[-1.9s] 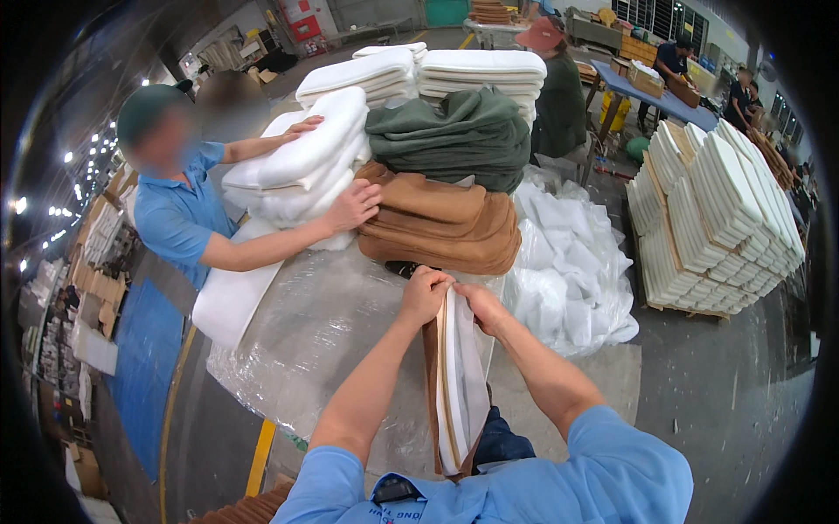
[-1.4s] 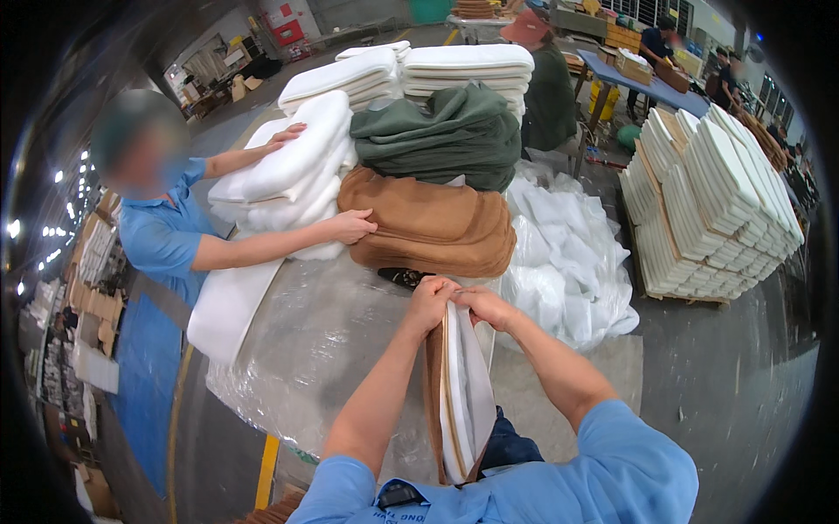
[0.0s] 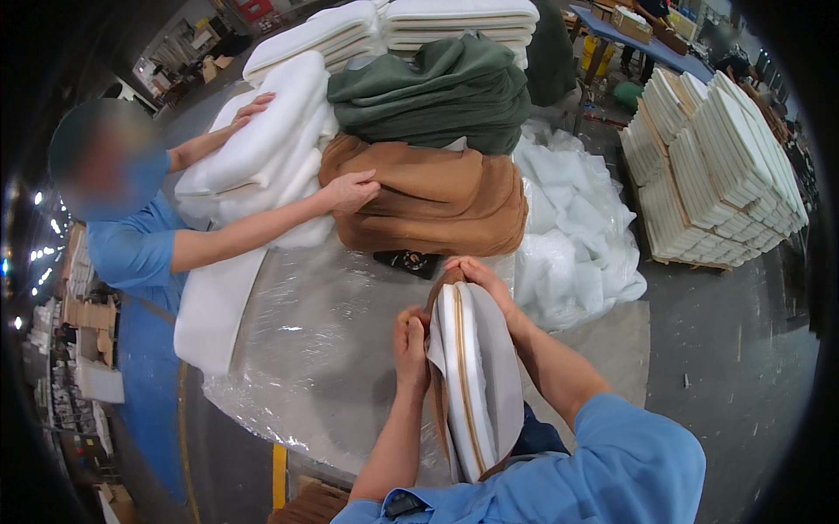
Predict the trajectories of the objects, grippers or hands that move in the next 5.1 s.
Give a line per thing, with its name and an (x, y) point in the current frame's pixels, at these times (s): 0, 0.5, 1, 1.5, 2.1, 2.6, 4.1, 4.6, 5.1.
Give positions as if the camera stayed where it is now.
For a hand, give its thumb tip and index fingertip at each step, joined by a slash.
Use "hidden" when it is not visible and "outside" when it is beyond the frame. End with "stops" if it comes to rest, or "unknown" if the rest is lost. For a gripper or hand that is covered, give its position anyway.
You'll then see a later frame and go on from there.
brown cushion cover with white foam-padded insert: (472, 373) (466, 374) (447, 373) (451, 375) (456, 368) (459, 368) (435, 382) (451, 397) (433, 417)
left hand: (423, 317)/(432, 316) (414, 286)/(414, 283) (400, 207)/(415, 210) (402, 233)/(415, 223) (411, 241)/(451, 260) (457, 232)/(461, 265) (432, 452)/(404, 421) (422, 468)/(434, 460) (337, 463)/(353, 455)
right hand: (465, 260)/(451, 266) (437, 262)/(431, 281) (444, 229)/(422, 240) (421, 235)/(415, 228) (438, 298)/(444, 269) (431, 288)/(445, 284) (402, 235)/(389, 266) (470, 285)/(458, 277) (502, 300)/(483, 314)

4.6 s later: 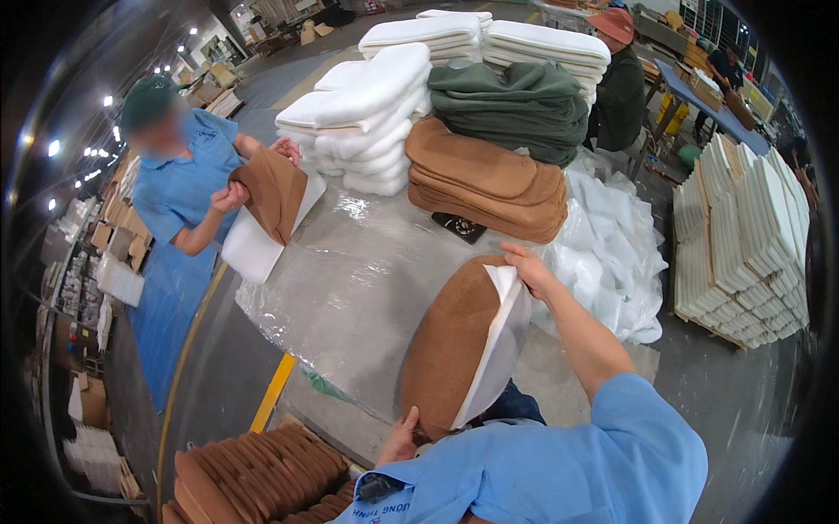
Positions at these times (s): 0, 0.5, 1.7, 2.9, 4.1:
brown cushion cover with white foam-padded insert: (461, 345) (442, 350) (464, 397) (458, 386) (477, 407)
left hand: (414, 405)/(426, 408) (342, 372)/(359, 370) (441, 379)/(426, 378) (399, 401)/(379, 388) (382, 429)/(395, 441)
right hand: (504, 253)/(495, 247) (525, 266)/(508, 277) (479, 338)/(476, 333) (497, 329)/(509, 299) (513, 340)/(527, 354)

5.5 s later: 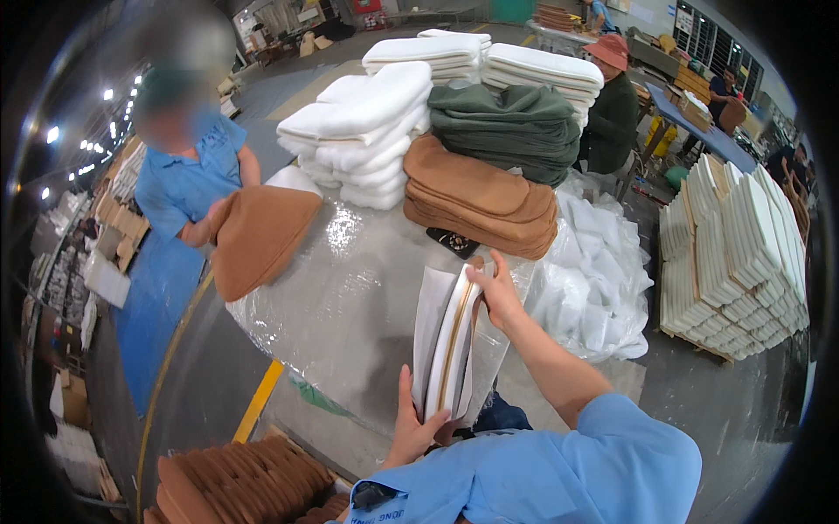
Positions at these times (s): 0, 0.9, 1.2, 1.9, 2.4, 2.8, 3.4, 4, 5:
brown cushion cover with white foam-padded insert: (454, 347) (437, 351) (444, 348) (460, 351) (460, 351) (458, 344) (459, 347) (445, 344) (396, 341)
left hand: (452, 411)/(404, 368) (447, 257)/(451, 245) (459, 254)/(460, 247) (464, 251)/(470, 257) (452, 263)/(460, 271) (445, 264)/(454, 272) (448, 266)/(456, 275) (406, 379)/(410, 371) (361, 424)/(346, 404)
right hand: (472, 264)/(488, 252) (451, 268)/(445, 278) (456, 268)/(452, 279) (465, 264)/(460, 282) (451, 289)/(467, 305) (471, 252)/(466, 269) (451, 255)/(444, 261) (445, 245)/(440, 258) (440, 241)/(448, 253)

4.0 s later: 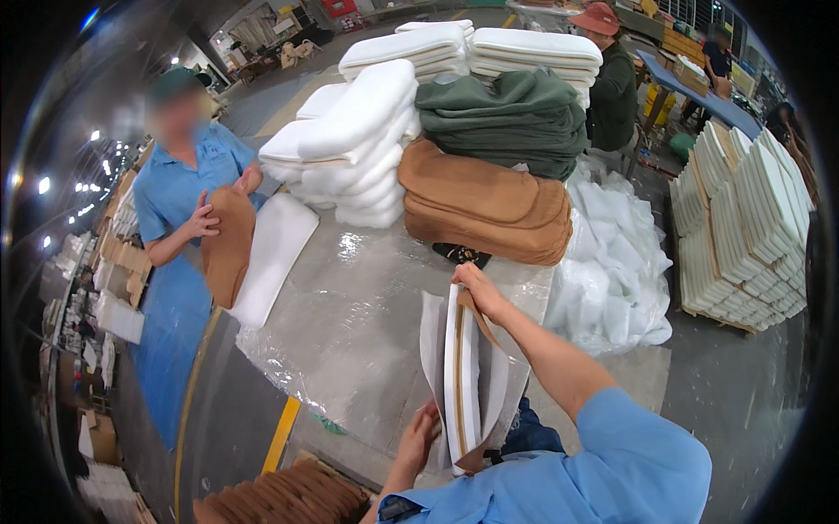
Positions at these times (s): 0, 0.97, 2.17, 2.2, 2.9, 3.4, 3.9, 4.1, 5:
brown cushion cover with white foam-padded insert: (467, 372) (415, 376) (450, 352) (448, 349) (439, 355) (439, 357) (442, 358) (434, 368) (433, 369)
left hand: (430, 411)/(434, 398) (387, 464)/(371, 444) (332, 294)/(346, 298) (333, 296)/(349, 299) (365, 308)/(362, 302) (375, 319)/(363, 310) (368, 307)/(373, 303) (353, 316)/(356, 312) (384, 241)/(392, 247)
right hand: (457, 266)/(453, 279) (452, 261)/(462, 270) (529, 392)/(532, 383) (520, 398)/(524, 384) (471, 368)/(462, 330) (460, 370)/(447, 328) (374, 299)/(358, 288) (362, 314)/(347, 312) (358, 300)/(361, 306)

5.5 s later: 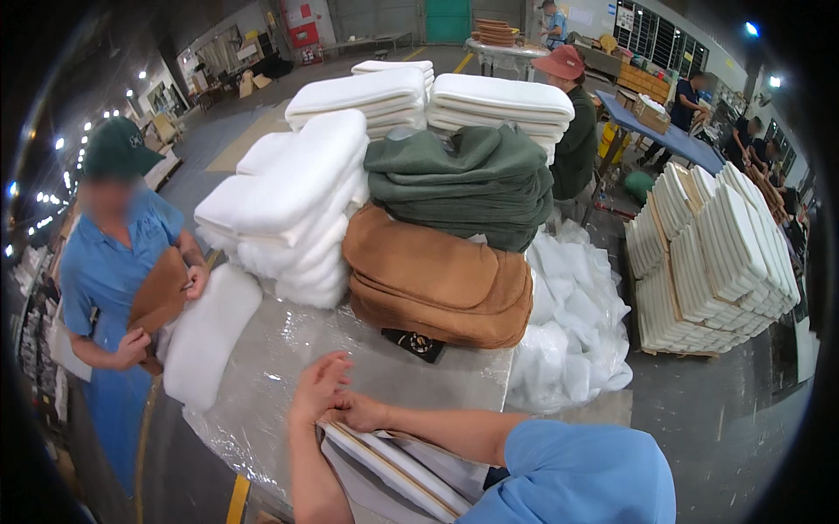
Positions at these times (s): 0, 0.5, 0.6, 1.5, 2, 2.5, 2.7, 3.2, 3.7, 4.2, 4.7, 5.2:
brown cushion cover with white foam-padded insert: (397, 472) (381, 465) (377, 474) (384, 456) (397, 459) (415, 450) (413, 444) (410, 449) (437, 442) (430, 453) (431, 450) (409, 444)
left hand: (325, 357)/(331, 350) (280, 394)/(293, 402) (265, 423)/(277, 428) (399, 520)/(397, 506) (440, 505)/(409, 487) (384, 411)/(344, 400) (376, 388)/(362, 376) (361, 367)/(359, 351) (377, 349)/(387, 347) (376, 377)/(392, 382) (351, 375)/(366, 381) (345, 428)/(349, 412)
right hand: (315, 417)/(315, 421) (364, 418)/(349, 402) (422, 427)/(404, 413) (373, 325)/(372, 348) (346, 355)/(358, 334) (373, 358)/(375, 343) (379, 353)/(385, 346) (373, 361)/(383, 370) (390, 378)/(403, 375) (400, 410)/(411, 404) (347, 363)/(344, 364) (350, 358)/(352, 358)

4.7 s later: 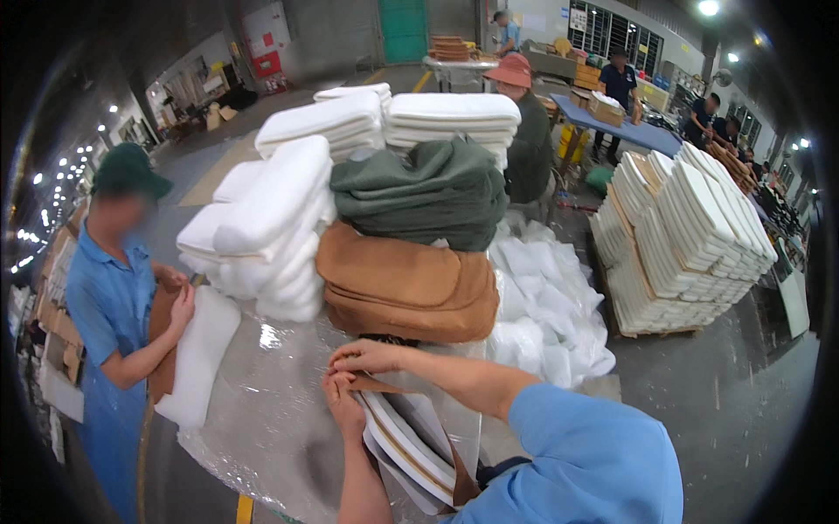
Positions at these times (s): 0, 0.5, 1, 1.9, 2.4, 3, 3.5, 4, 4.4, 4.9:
brown cushion cover with white foam-padded insert: (413, 445) (391, 444) (369, 461) (387, 460) (381, 459) (383, 457) (371, 468) (388, 473) (379, 493) (393, 473)
left hand: (326, 384)/(341, 389) (328, 434)/(331, 421) outside/(402, 514) outside outside outside (270, 500)/(278, 487) (277, 408)/(289, 406) (281, 432)/(295, 412) (358, 459)/(332, 442)
right hand: (321, 371)/(318, 375) (323, 368)/(325, 369) (310, 365)/(317, 366) (430, 354)/(413, 372) (430, 374)/(418, 376) (428, 372)/(424, 386) (452, 440)/(439, 427) (452, 511)/(440, 483) (364, 454)/(348, 430) (320, 414)/(298, 389)

